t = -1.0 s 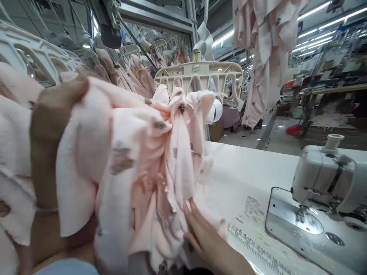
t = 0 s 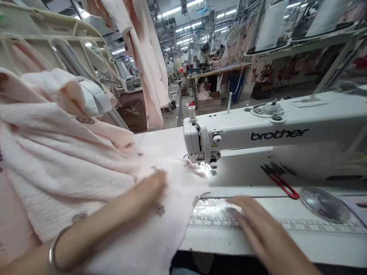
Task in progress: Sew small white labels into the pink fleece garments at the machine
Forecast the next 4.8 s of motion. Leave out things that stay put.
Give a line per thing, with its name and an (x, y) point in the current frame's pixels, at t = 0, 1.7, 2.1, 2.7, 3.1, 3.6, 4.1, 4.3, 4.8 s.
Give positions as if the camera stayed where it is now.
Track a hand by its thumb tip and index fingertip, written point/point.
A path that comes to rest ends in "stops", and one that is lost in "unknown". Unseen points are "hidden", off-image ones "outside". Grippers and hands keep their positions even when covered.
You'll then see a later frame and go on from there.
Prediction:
pink fleece garment: hidden (112, 172) (112, 172) (112, 172) (112, 172) (123, 174) (131, 182) stops
small white label: hidden hidden (189, 195) (182, 200) (187, 200) (196, 177) (200, 183) stops

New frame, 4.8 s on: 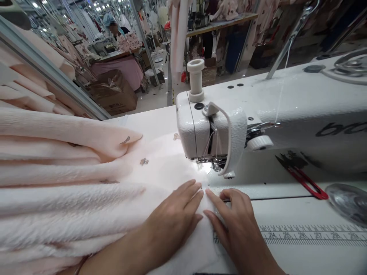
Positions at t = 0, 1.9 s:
pink fleece garment: (106, 195) (107, 179)
small white label: (204, 189) (197, 169)
left hand: (196, 210)/(204, 192) (187, 195)/(196, 178)
right hand: (210, 209)/(207, 191) (218, 180)/(205, 172)

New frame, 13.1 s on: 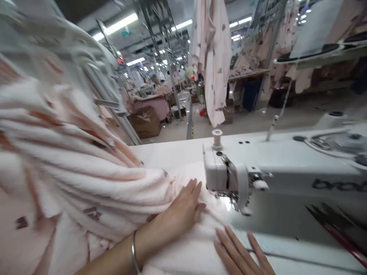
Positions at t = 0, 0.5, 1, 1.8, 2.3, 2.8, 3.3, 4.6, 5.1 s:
pink fleece garment: (115, 187) (142, 203) (142, 203) (142, 203) (130, 199) (137, 201) (141, 203) (140, 204) (141, 200)
small white label: hidden hidden (226, 263) (218, 260) (226, 223) (224, 224) (225, 222) (225, 223) (220, 209)
right hand: (229, 270)/(212, 249) (201, 216)/(201, 207) outside/(236, 269) (224, 255)/(230, 274) outside/(228, 257) (236, 250)/(236, 249) (235, 254)/(230, 229) (233, 250)/(228, 225) (230, 227)/(225, 212)

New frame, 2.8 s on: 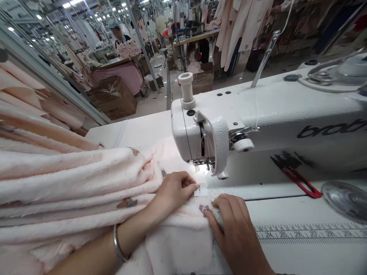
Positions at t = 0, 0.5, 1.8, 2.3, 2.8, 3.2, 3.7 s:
pink fleece garment: (103, 191) (110, 191) (109, 193) (110, 187) (110, 186) stops
small white label: (201, 189) (201, 188) (202, 188) (197, 177) (198, 174) (194, 172) (194, 172)
left hand: (199, 185)/(195, 191) (197, 185)/(194, 191) (189, 214)/(201, 197) (188, 200)/(196, 185) (188, 199)/(195, 183) (187, 197)/(195, 179) (186, 194)/(195, 180)
right hand: (211, 210)/(211, 208) (210, 212)/(206, 193) (208, 210)/(204, 190) (206, 191)/(202, 179) unknown

